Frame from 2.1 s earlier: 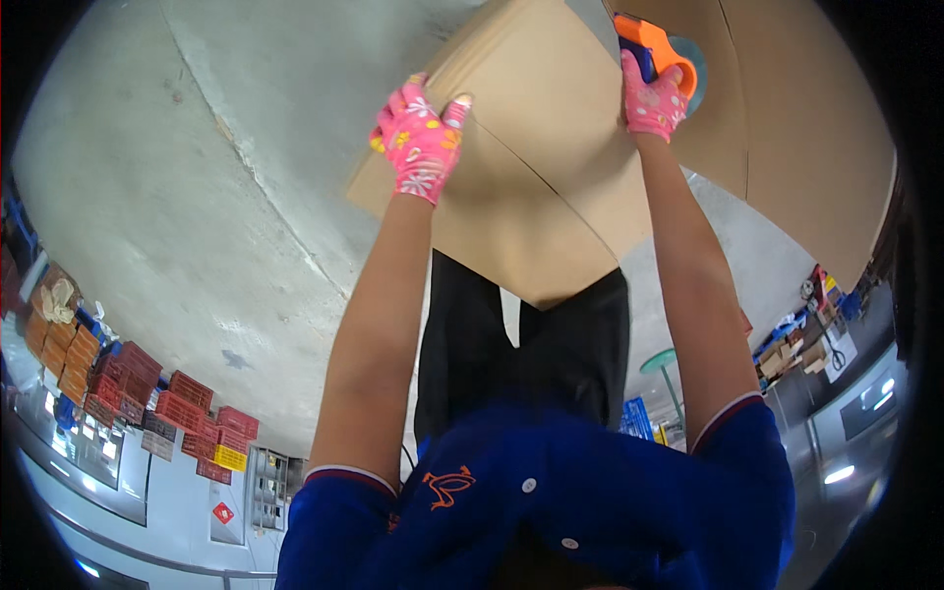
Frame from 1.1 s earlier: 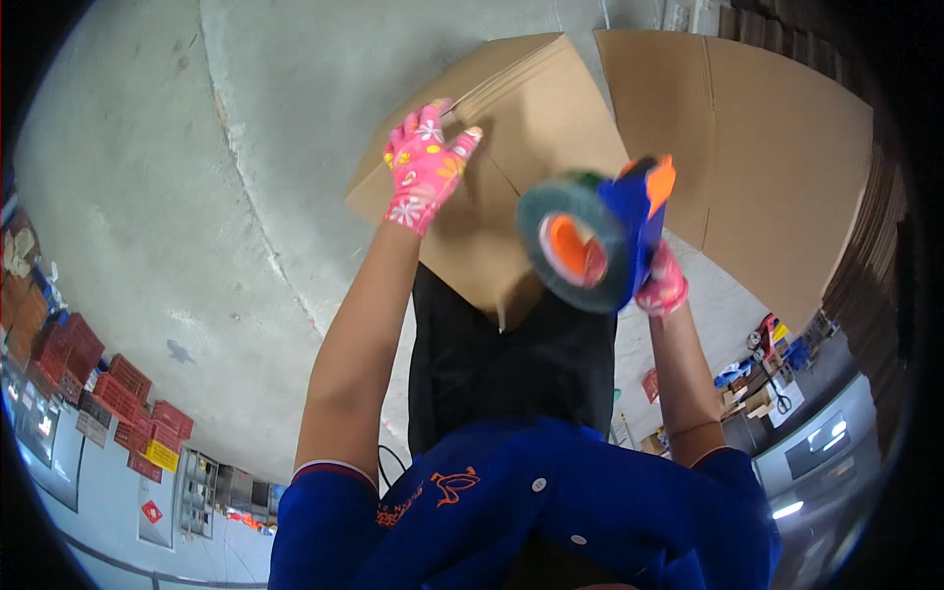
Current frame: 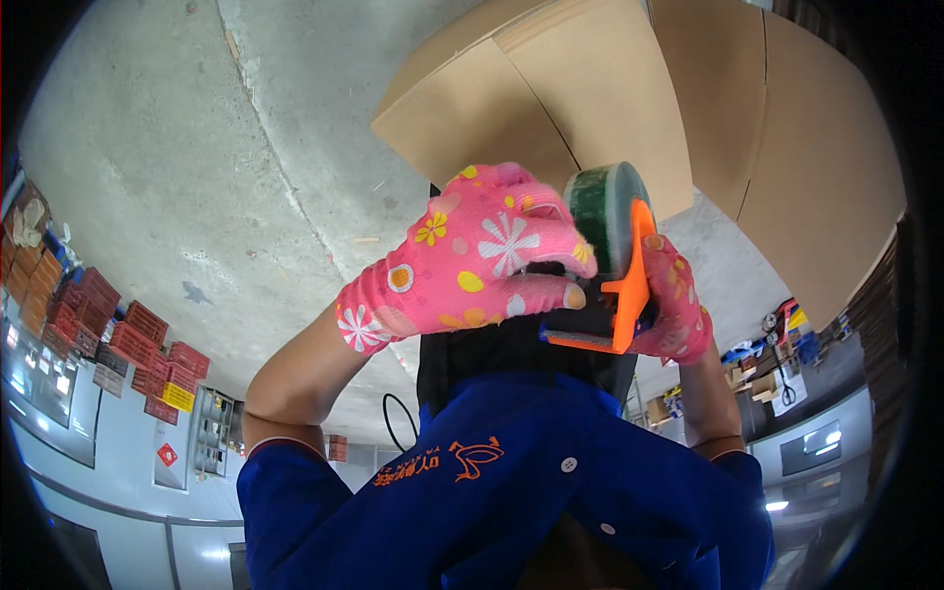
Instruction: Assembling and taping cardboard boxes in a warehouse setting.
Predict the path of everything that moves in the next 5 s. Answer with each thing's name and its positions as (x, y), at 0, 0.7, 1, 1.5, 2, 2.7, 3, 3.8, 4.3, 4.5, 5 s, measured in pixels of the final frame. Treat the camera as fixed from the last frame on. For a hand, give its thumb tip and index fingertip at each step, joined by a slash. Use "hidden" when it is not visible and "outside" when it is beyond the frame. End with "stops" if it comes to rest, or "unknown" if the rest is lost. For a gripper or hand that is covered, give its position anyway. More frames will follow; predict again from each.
cardboard box with green-printed tape: (538, 103) (538, 103) (538, 103) (538, 103) (538, 103) (538, 103) (536, 96) (545, 114) (551, 131) (562, 141) (549, 145)
orange and blue tape dispenser: (612, 265) (587, 275) (579, 286) (597, 210) (578, 177) (570, 178) (565, 169) (593, 178) (592, 230) (608, 262) (598, 261)
left hand: (569, 299)/(578, 267) (551, 260)/(546, 250) (544, 246)/(542, 254) outside outside (532, 42)/(510, 25) (520, 68)/(496, 18) (548, 77)/(563, 27) (507, 85)/(524, 23) (508, 83)/(533, 25) (662, 124)/(658, 109)
right hand: (608, 321)/(644, 241) (588, 348)/(614, 247) (586, 360)/(597, 275) (613, 263)/(600, 203) (590, 225)/(584, 168) (577, 213)/(578, 167) (572, 171)/(572, 167) (602, 201)/(585, 177) (595, 249)/(586, 232) (606, 276)/(607, 264) (598, 280)/(593, 257)

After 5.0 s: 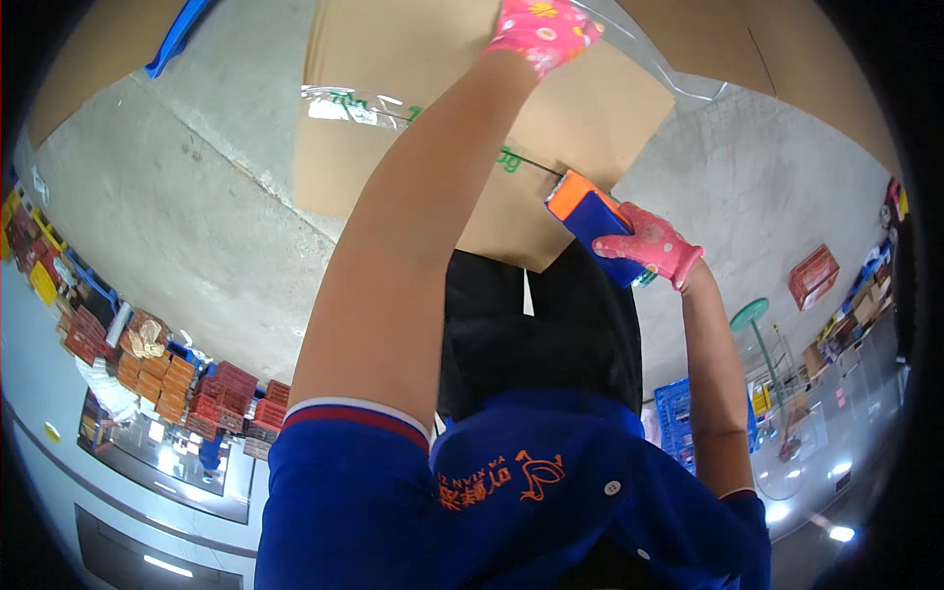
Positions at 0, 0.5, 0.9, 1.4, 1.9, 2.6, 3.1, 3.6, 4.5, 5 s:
cardboard box with green-printed tape: (472, 133) (467, 129) (473, 136) (470, 130) (456, 129) (458, 133) (459, 128) (489, 135) (472, 108) (494, 101)
orange and blue tape dispenser: (597, 226) (585, 211) (591, 215) (588, 208) (584, 208) (594, 209) (593, 207) (574, 202) (562, 222) (560, 225)
left hand: (577, 29)/(565, 17) (517, 7)/(509, 10) (539, 27)/(532, 32) (474, 52)/outside (295, 78)/(258, 73) (318, 97)/(310, 103) (530, 167)/(492, 114) (586, 25)/outside (607, 67)/(588, 55) (602, 80)/(585, 69)
right hand: (595, 250)/(600, 222) (586, 231)/(605, 202) (589, 225)/(607, 211) (578, 210)/(603, 211) (572, 210)/(604, 205) (585, 208)/(612, 201) (582, 207)/(613, 204) (558, 196)/(583, 204) (541, 231)/(558, 234) (545, 245)/(534, 208)

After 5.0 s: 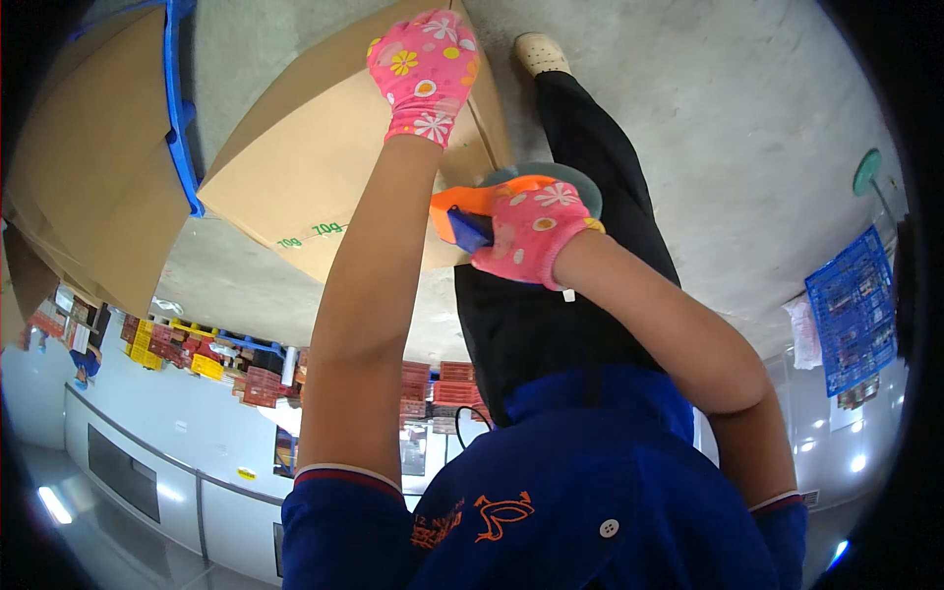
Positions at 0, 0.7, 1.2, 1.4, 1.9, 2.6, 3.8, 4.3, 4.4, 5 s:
cardboard box with green-printed tape: (354, 162) (359, 150) (359, 161) (362, 164) (367, 154) (366, 159) (369, 148) (422, 143) (425, 143) (259, 117)
orange and blue tape dispenser: (504, 209) (604, 180) (606, 169) (611, 157) (578, 133) (557, 116) (548, 90) (598, 58) (596, 61) hidden
left hand: (464, 28)/(448, 26) (450, 36)/(447, 31) (459, 51)/(440, 16) (440, 47)/(418, 18) (458, 24)/(444, 3) (531, 146)/(440, 145) (515, 143)/(432, 158) (292, 192)/(259, 207) (225, 201)/(241, 186) (74, 459)/(80, 415)
right hand: (483, 245)/(474, 204) (600, 218)/(618, 173) (603, 204)/(622, 155) (612, 190)/(630, 139) (581, 154)/(597, 120) (561, 141)/(565, 98) (506, 90)/(558, 89) (562, 71)/(599, 70) (560, 72)/(595, 70) unknown

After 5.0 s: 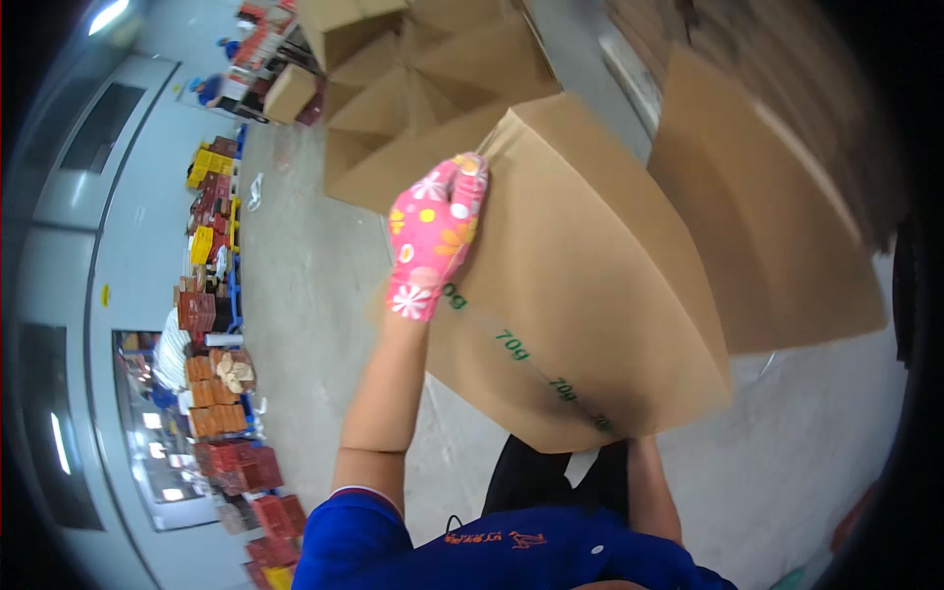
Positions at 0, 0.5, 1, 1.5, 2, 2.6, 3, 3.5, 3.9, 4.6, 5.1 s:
cardboard box with green-printed tape: (568, 288) (360, 57) (328, 81) (328, 81) (328, 81) (328, 81) (328, 81) (328, 81) (328, 81) hidden hidden
orange and blue tape dispenser: hidden hidden (655, 289) (766, 340) (826, 284) (800, 339) (756, 454) (771, 476) (770, 437) (666, 430) (651, 462)
plain cardboard box: (760, 229) (760, 229) (760, 229) (757, 230) (732, 242) (692, 293) (650, 311) (662, 351) (614, 399) (567, 390) (583, 415)
left hand: (474, 165)/(460, 173) (213, 191)/(204, 196) (472, 101)/(477, 93) (742, 177)/(747, 145) (708, 184)/(703, 172) (601, 194)/(597, 188) (568, 191)/(549, 193) (562, 267)/(563, 275) (500, 417)/(506, 413) (643, 479)/(608, 463) (592, 440)/(555, 414)

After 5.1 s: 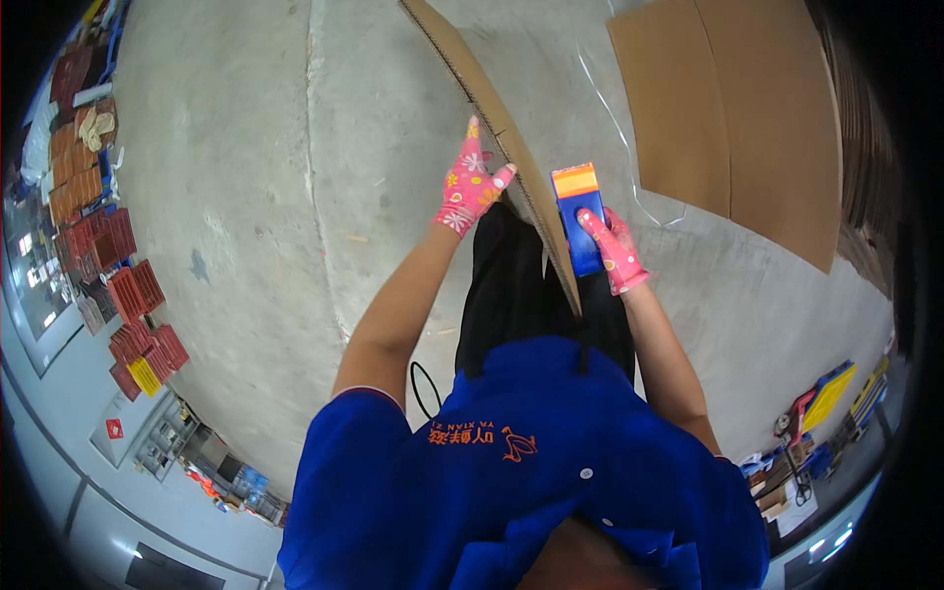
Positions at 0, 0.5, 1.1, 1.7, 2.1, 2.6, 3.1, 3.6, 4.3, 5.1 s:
orange and blue tape dispenser: (581, 218) (567, 243) (557, 217) (578, 167) (626, 106) (656, 80) (617, 273) (578, 191) (566, 105) outside
plain cardboard box: (501, 140) (494, 106) (486, 103) (500, 105) (527, 80) (537, 123) (545, 126) (554, 100) (549, 93) (553, 86)
left hand: (514, 166)/(472, 123) (506, 154)/(502, 127) (480, 156)/(524, 131) (470, 116)/(462, 89) (434, 97)/(405, 82) (453, 203)/(432, 173) (457, 179)/(430, 149) (460, 176)/(430, 152) (471, 186)/(446, 164) (459, 191)/(439, 175)
right hand: (580, 212)/(577, 215) (571, 249)/(571, 232) (558, 213)/(549, 218) (582, 154)/(585, 170) (630, 88)/(626, 113) (674, 55)/(653, 63) (623, 282)/(619, 259) (579, 181)/(581, 201) (572, 92)/(569, 109) outside

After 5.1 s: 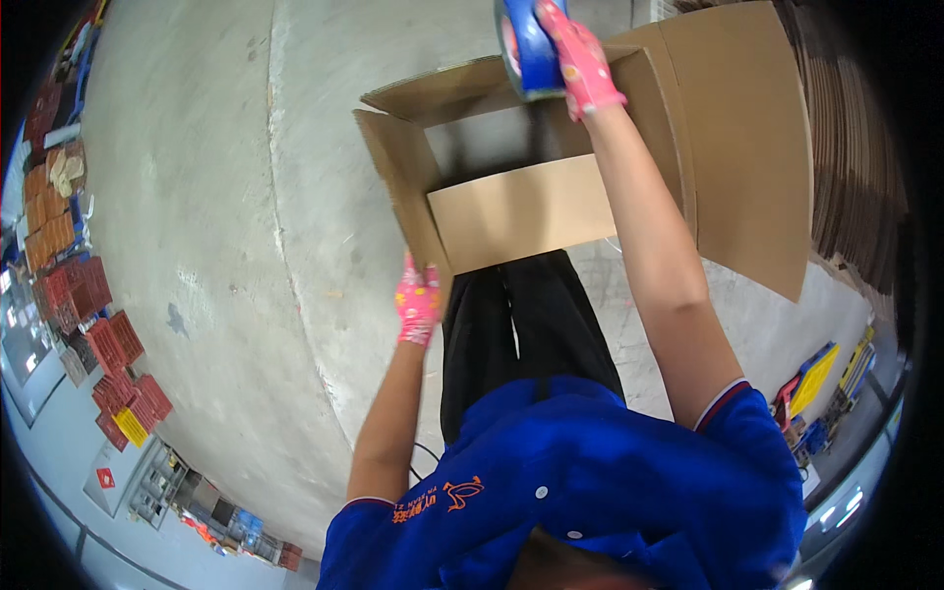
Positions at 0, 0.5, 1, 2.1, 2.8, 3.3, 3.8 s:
orange and blue tape dispenser: (531, 44) (643, 150) (563, 207) (463, 83) (518, 150) (567, 175) (597, 214)
plain cardboard box: (524, 162) (465, 134) (467, 80) (452, 32) (413, 61) (396, 54) (427, 67)
left hand: (431, 263)/(410, 247) (319, 72)/(304, 53) (446, 128)/(382, 122) (403, 168)/(397, 167) (383, 171)/(352, 169) (355, 126)/(308, 112) (371, 161)/(369, 151)
right hand: (544, 9)/(531, 26) (652, 146)/(644, 137) (571, 202)/(572, 201) (436, 89)/(481, 77) (502, 145)/(526, 152) (554, 176)/(575, 186) (598, 184)/(588, 207)

